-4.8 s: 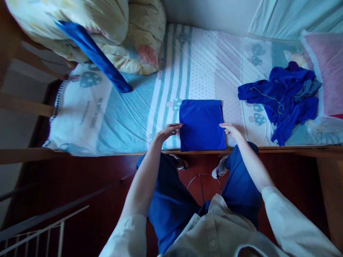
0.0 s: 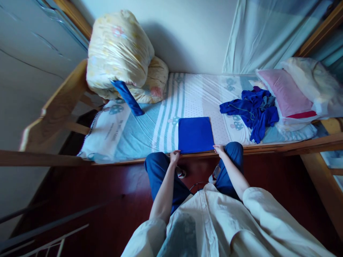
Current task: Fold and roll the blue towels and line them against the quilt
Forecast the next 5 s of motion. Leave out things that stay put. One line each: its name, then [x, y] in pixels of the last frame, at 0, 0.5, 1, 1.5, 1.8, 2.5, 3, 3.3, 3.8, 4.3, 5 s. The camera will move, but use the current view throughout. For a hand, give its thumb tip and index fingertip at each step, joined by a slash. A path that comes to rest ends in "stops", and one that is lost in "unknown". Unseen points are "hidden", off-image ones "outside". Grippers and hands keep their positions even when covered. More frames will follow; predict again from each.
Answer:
left hand: [180, 153]/[180, 150] [178, 148]/[178, 146] [178, 143]/[178, 142] [178, 145]/[178, 145] [178, 144]/[178, 146] [176, 143]/[177, 144] [185, 149]/[184, 141] [182, 147]/[184, 141] [181, 148]/[185, 145] [179, 153]/[183, 148] [178, 144]/[177, 144]
right hand: [213, 147]/[212, 146] [212, 144]/[211, 142] [212, 140]/[212, 139] [211, 140]/[211, 142] [211, 141]/[211, 141] [213, 140]/[213, 140] [209, 145]/[207, 140] [212, 143]/[208, 139] [212, 143]/[208, 142] [212, 146]/[209, 143] [211, 141]/[212, 143]

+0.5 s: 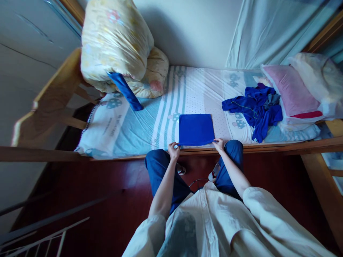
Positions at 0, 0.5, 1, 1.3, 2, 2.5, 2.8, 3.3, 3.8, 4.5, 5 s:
left hand: [178, 145]/[179, 143] [179, 140]/[178, 139] [179, 142]/[179, 143] [179, 142]/[179, 143] [177, 141]/[177, 141] [186, 147]/[185, 139] [183, 144]/[185, 139] [181, 146]/[186, 142] [179, 150]/[184, 145] [178, 142]/[178, 141] [179, 143]/[178, 142]

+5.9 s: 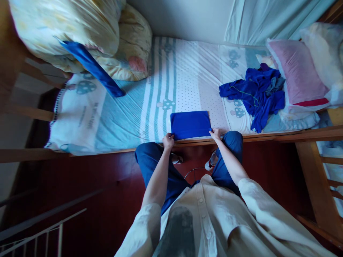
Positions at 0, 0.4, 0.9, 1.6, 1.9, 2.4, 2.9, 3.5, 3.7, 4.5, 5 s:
left hand: [172, 135]/[173, 133] [173, 135]/[172, 132] [181, 137]/[181, 131] [177, 140]/[181, 133] [176, 143]/[180, 135] [174, 136]/[173, 130] [173, 129]/[172, 131] [173, 130]/[172, 131] [173, 130]/[172, 131] [173, 131]/[171, 129] [178, 136]/[177, 127]
right hand: [209, 131]/[210, 132] [209, 131]/[210, 132] [204, 135]/[201, 130] [209, 135]/[205, 132] [210, 137]/[206, 133] [209, 130]/[208, 129] [208, 127]/[210, 130] [208, 127]/[209, 129] [208, 127]/[209, 128] [209, 128]/[211, 124] [206, 133]/[204, 125]

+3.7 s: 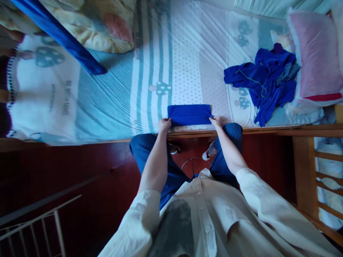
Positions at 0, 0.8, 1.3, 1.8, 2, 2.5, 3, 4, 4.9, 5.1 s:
blue towel: [190, 115] [190, 115] [190, 114] [191, 118] [192, 121] [191, 118] [191, 118] [190, 117] [194, 118] [196, 123]
left hand: [170, 119]/[169, 120] [170, 121]/[167, 118] [176, 127]/[175, 116] [175, 129]/[177, 121] [175, 132]/[178, 125] [170, 122]/[169, 119] [171, 117]/[169, 119] [176, 117]/[169, 117] [182, 120]/[177, 113] [187, 127]/[185, 119]
right hand: [209, 118]/[210, 119] [211, 119]/[213, 114] [207, 125]/[205, 116] [210, 124]/[206, 119] [211, 128]/[206, 122] [209, 119]/[211, 118] [208, 116]/[210, 120] [207, 116]/[210, 119] [201, 120]/[200, 127] [207, 115]/[203, 119]

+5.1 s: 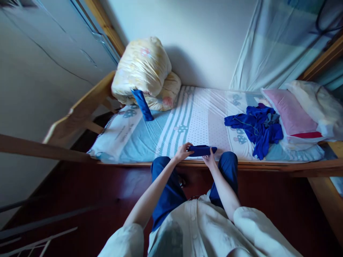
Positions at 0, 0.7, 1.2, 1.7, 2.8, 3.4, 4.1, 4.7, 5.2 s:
blue towel: [200, 151] [193, 139] [179, 135] [150, 117] [141, 106] [141, 106] [145, 108] stops
left hand: [193, 152]/[192, 147] [185, 156]/[184, 153] [186, 148]/[184, 142] [164, 134]/[155, 130] [150, 121]/[144, 117] [150, 122]/[142, 116] [186, 158]/[190, 151] [197, 158]/[195, 149] [192, 159]/[192, 150]
right hand: [209, 146]/[206, 149] [191, 132]/[194, 128] [164, 128]/[172, 126] [128, 109]/[139, 108] [129, 100]/[136, 97] [135, 102]/[140, 98] [214, 137]/[216, 132] [250, 142]/[251, 138] [253, 135]/[253, 132]

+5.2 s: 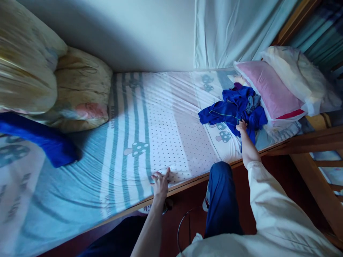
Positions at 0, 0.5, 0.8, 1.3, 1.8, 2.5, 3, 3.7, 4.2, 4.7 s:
blue towel with green trim: [248, 128] [221, 128] [214, 153] [214, 194] [220, 236] outside outside outside outside outside
right hand: [237, 126]/[237, 121] [219, 147]/[215, 144] [203, 186]/[200, 185] [199, 245]/[190, 255] outside outside outside [190, 216]/[187, 219] [170, 234]/[175, 211] [199, 201]/[194, 197]

